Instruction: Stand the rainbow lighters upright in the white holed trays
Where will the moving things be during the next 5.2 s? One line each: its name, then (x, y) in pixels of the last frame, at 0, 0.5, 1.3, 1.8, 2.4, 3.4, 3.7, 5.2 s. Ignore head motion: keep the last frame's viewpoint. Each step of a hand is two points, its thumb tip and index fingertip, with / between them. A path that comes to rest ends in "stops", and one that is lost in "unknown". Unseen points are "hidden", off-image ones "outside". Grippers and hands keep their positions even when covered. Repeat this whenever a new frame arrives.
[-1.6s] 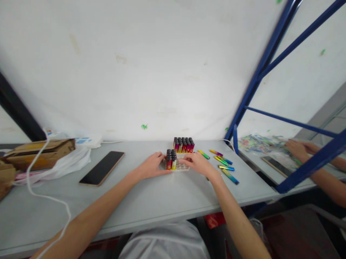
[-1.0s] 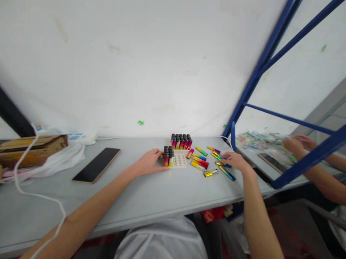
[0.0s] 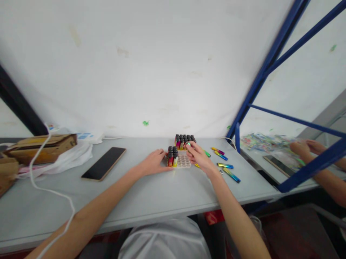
green-gold lighter: (189, 145) (193, 150) (181, 154) (181, 155) (180, 154) stops
green-gold lighter: (207, 153) (207, 153) (207, 153) (207, 153) (207, 153) (205, 143) (197, 145) (179, 154)
right hand: (185, 145)/(186, 150) (186, 147)/(191, 155) (180, 153)/(185, 158) (181, 155)/(184, 159) (181, 159)/(181, 160) (206, 141)/(208, 142) (200, 136)/(196, 138) (179, 150)/(180, 152)

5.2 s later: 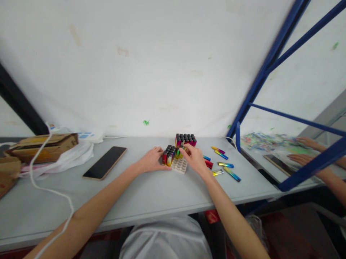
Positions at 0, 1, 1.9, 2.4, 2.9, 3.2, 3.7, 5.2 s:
blue-gold lighter: (222, 155) (222, 155) (214, 152) (202, 145) (193, 148) (193, 150) (180, 155) (176, 157)
right hand: (179, 149)/(180, 151) (198, 144)/(197, 146) (215, 156)/(215, 152) (203, 138)/(201, 139) (184, 143)/(188, 154) (185, 148)/(191, 157) (176, 152)/(178, 154) (202, 153)/(204, 155)

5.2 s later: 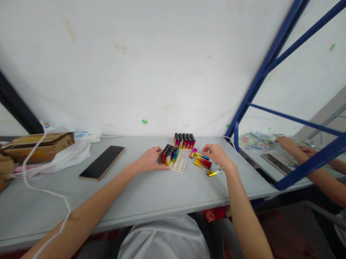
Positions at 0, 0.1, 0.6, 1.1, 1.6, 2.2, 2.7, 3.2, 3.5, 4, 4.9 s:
magenta-gold lighter: (193, 153) (193, 153) (194, 153) (196, 144) (192, 145) (189, 144) (192, 147) (185, 149) (176, 156) (175, 156) (174, 158)
right hand: (200, 152)/(202, 154) (198, 152)/(199, 152) (190, 157)/(192, 150) (193, 146)/(194, 141) (190, 145)/(191, 135) (184, 141)/(183, 142) (186, 145)/(190, 154) (179, 147)/(179, 151) (173, 154)/(174, 156) (172, 158)/(173, 155) (183, 150)/(183, 149)

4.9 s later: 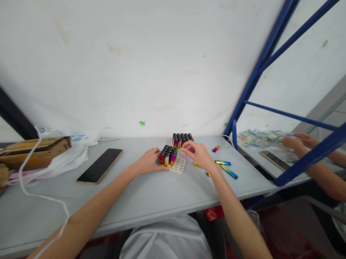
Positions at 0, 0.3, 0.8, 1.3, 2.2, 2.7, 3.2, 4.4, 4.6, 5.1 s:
red-gold lighter: hidden (204, 160) (202, 158) (201, 142) (187, 151) (178, 157) (172, 162) stops
blue-gold lighter: (204, 157) (204, 157) (204, 157) (204, 157) (204, 157) (204, 157) (204, 157) (199, 152) (199, 148) (186, 144)
right hand: (181, 150)/(182, 150) (215, 154)/(214, 152) (205, 161)/(206, 159) (200, 135)/(199, 137) (179, 147)/(185, 156) (172, 153)/(176, 157) (171, 159)/(173, 157) (203, 155)/(205, 155) (198, 147)/(202, 146) (182, 142)/(182, 145)

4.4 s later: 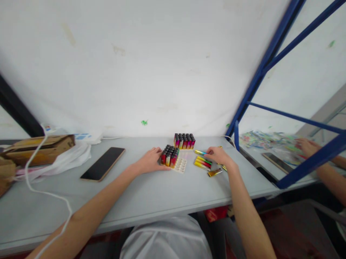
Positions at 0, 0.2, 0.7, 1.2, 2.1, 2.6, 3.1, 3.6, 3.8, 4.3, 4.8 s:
blue-gold lighter: (201, 153) (201, 149) (189, 144) (190, 149) (182, 155) stops
magenta-gold lighter: (218, 149) (218, 149) (218, 149) (218, 149) (218, 149) (218, 149) (218, 149) (217, 152) (218, 153) (205, 144) (191, 142)
right hand: (205, 155)/(206, 156) (200, 147)/(203, 147) (184, 142)/(184, 145) (183, 149)/(188, 156) (180, 150)/(181, 152) (180, 154)/(179, 154) (218, 150)/(215, 148) (219, 155)/(213, 151) (215, 154)/(214, 153) (205, 136)/(202, 135) (188, 141)/(185, 141)

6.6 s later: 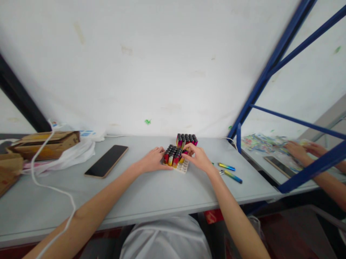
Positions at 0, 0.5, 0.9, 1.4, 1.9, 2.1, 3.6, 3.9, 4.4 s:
blue-gold lighter: (227, 167) (227, 167) (222, 163) (217, 159) (214, 156) (210, 155) (195, 146) (191, 150) (183, 158)
shiny gold lighter: (222, 173) (222, 173) (222, 173) (202, 164) (204, 165) (204, 165) hidden hidden hidden
red-gold lighter: (203, 166) (203, 166) (203, 166) (196, 161) (198, 161) (198, 161) hidden hidden hidden
green-gold lighter: (210, 162) (210, 162) (210, 162) (197, 155) (196, 155) (196, 155) hidden hidden hidden
right hand: (181, 155)/(183, 152) (183, 152)/(184, 148) (213, 169)/(213, 156) (200, 158)/(198, 151) (213, 157)/(211, 155) (210, 157)/(210, 156) (188, 143)/(189, 151) (183, 149)/(186, 154) (181, 154)/(183, 153)

